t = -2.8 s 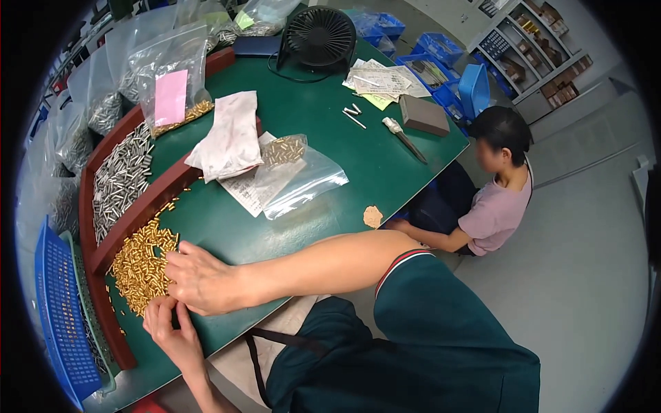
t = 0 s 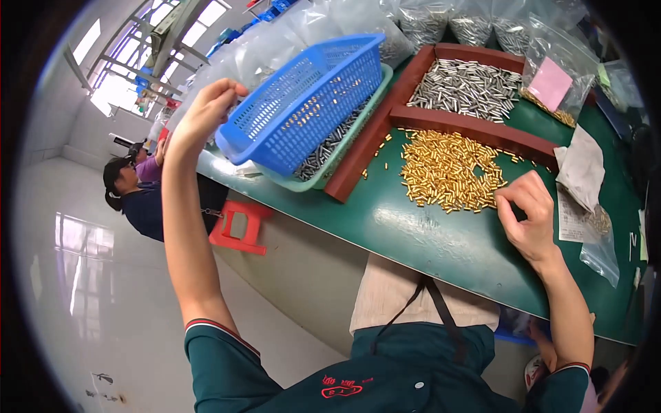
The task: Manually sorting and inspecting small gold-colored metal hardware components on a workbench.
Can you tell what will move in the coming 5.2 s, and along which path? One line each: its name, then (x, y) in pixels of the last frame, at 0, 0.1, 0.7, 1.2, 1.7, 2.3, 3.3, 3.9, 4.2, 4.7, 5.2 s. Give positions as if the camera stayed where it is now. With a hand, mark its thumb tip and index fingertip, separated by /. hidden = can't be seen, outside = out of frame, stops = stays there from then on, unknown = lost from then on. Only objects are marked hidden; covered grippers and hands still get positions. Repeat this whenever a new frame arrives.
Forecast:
small bunch of gold metal sleeves: hidden hidden hidden hidden (455, 214) (455, 222) (455, 230) (459, 232) (459, 233) (462, 226) (461, 226)
left hand: (235, 90)/(243, 95) (238, 88)/(247, 92) (408, 204)/(412, 196) (434, 208)/(435, 200) (447, 219)/(444, 214) (446, 229)/(447, 221) (448, 237)/(447, 230) (445, 238)/(445, 234) (450, 236)/(452, 228) (451, 230)/(452, 222) (450, 232)/(453, 223)
right hand: (500, 197)/(503, 199) (502, 194)/(505, 195) (491, 205)/(490, 199) (481, 212)/(484, 206) (469, 219)/(470, 216) (466, 225)/(465, 216) (465, 229)/(466, 223) (466, 237)/(467, 229) (466, 238)/(469, 231) (466, 235)/(468, 225) (468, 235)/(468, 224)

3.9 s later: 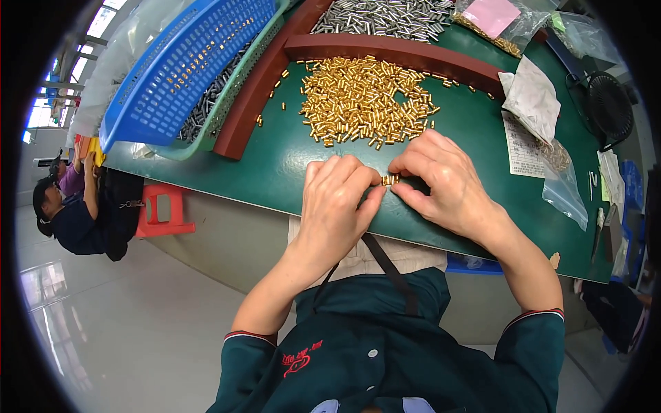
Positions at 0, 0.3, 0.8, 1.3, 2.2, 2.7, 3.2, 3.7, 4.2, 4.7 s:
small bunch of gold metal sleeves: (389, 180) (390, 181) (392, 173) (391, 172) (394, 163) hidden hidden hidden hidden hidden
left hand: (372, 190)/(372, 184) (378, 186)/(380, 177) (379, 179)/(379, 169) (379, 182)/(380, 170) (379, 150)/(387, 163) (117, 122)/(145, 108) (112, 78)/(114, 59) (376, 158)/(380, 145) (387, 166)/(391, 157) (379, 165)/(384, 157)
right hand: (399, 186)/(399, 176) (400, 186)/(402, 178) (398, 183)/(400, 171) (401, 183)/(400, 170) (415, 147)/(413, 156) (444, 125)/(444, 124) (423, 148)/(426, 145) (421, 154)/(425, 150) (410, 167)/(417, 161) (406, 169)/(402, 159)

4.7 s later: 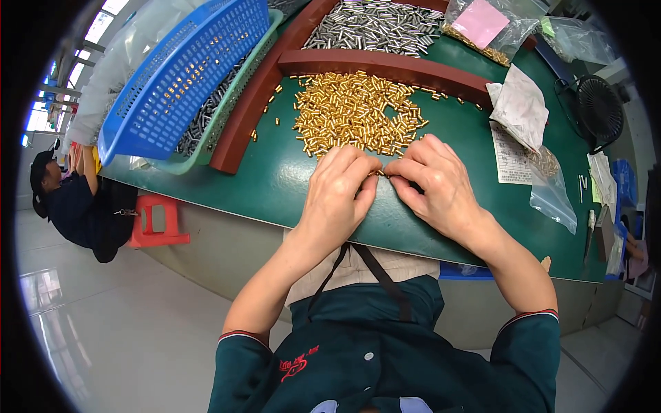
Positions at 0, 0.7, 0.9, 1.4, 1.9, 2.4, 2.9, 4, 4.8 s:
small bunch of gold metal sleeves: (380, 172) (392, 169) (394, 166) (396, 166) (392, 167) (393, 167) (396, 166) (395, 162) (392, 178)
left hand: (369, 178)/(374, 171) (380, 179)/(386, 167) (380, 178)/(384, 168) (384, 180)/(383, 172) (380, 174)/(383, 161) (383, 174)/(386, 161) (383, 174)/(383, 166) (380, 177)/(381, 169) (383, 186)/(381, 179)
right hand: (395, 182)/(391, 172) (410, 170)/(415, 172) (413, 170)/(420, 170) (405, 176)/(410, 169) (409, 176)/(412, 167) (405, 176)/(410, 169) (411, 171)/(419, 166) (408, 171)/(408, 161) (403, 181)/(400, 172)

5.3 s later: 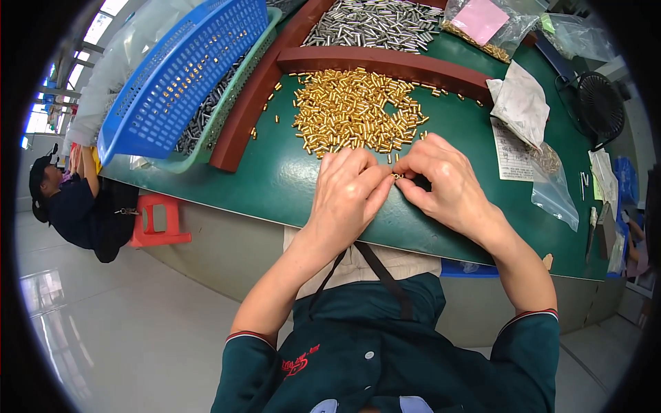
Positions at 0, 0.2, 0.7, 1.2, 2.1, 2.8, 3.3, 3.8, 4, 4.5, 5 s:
small bunch of gold metal sleeves: (397, 177) (394, 176) (394, 178) (391, 177) (392, 177) (375, 192) hidden hidden hidden hidden hidden
left hand: (384, 185)/(381, 176) (389, 186)/(386, 175) (384, 187)/(382, 179) (375, 187)/(379, 177) (381, 182)/(382, 174) (366, 165)/(387, 171) (99, 82)/(101, 66) (327, 133)/(323, 115) (334, 135)/(333, 119) (363, 158)/(368, 149) (364, 184)/(368, 175)
right hand: (403, 183)/(403, 173) (401, 182)/(403, 172) (403, 181)/(403, 175) (402, 181)/(402, 175) (400, 183)/(404, 176) (398, 184)/(389, 169) (416, 158)/(409, 150) (415, 154)/(406, 147) (414, 155)/(405, 148) (408, 156)/(400, 148) (390, 166)/(386, 159)

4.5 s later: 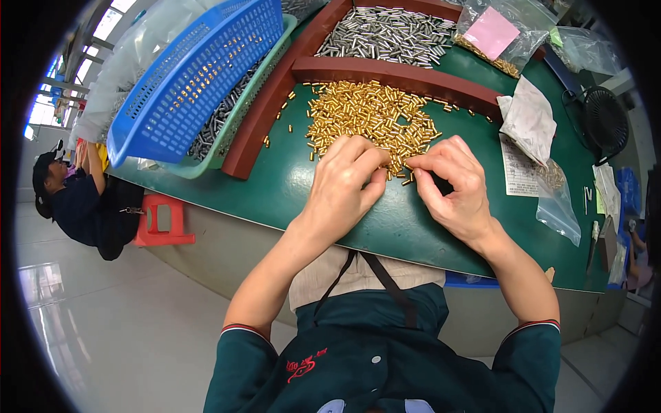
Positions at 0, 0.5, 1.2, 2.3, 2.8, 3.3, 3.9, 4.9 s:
small bunch of gold metal sleeves: hidden (385, 174) (383, 192) (381, 201) (383, 207) (383, 206) (385, 204) (391, 198)
left hand: (375, 172)/(381, 163) (375, 197)/(379, 189) (372, 203)/(374, 194) (367, 212)/(368, 201) (370, 223)/(368, 215) (335, 201)/(333, 195) (332, 173)/(327, 171) (332, 174)/(330, 165)
right hand: (419, 171)/(412, 164) (401, 180)/(398, 173) (395, 195)/(394, 190) (404, 209)/(406, 202) (390, 213)/(396, 205) (390, 213)/(396, 205) (398, 214)/(396, 204) (403, 208)/(400, 200)

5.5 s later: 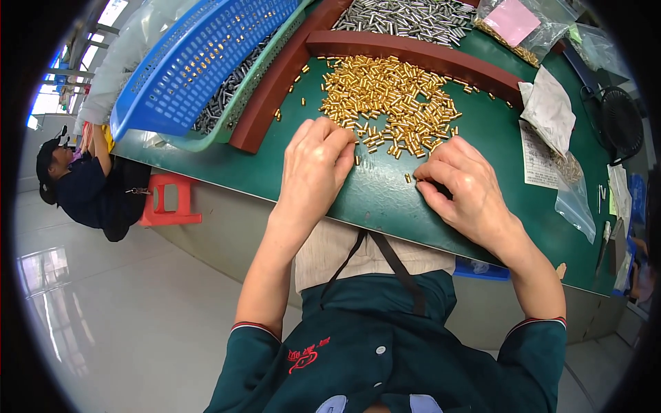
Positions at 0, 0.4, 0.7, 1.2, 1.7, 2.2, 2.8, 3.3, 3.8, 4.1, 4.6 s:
small bunch of gold metal sleeves: hidden hidden hidden hidden hidden hidden hidden hidden hidden (370, 142) (385, 146)
left hand: (344, 145)/(345, 141) (348, 153)/(351, 144) (389, 185)/(393, 178) (403, 192)/(404, 186) (401, 194)/(403, 185) (393, 176)/(400, 169) (160, 88)/(184, 73) (289, 97)/(286, 89) (351, 142)/(349, 135) (347, 146)/(343, 143) (368, 153)/(371, 139)
right hand: (424, 186)/(424, 179) (424, 182)/(429, 177) (427, 187)/(430, 181) (430, 194)/(426, 185) (425, 190)/(424, 181) (421, 169)/(415, 174) (435, 166)/(433, 159) (434, 161)/(432, 155) (369, 139)/(369, 132) (380, 128)/(382, 124) (392, 147)/(385, 134)

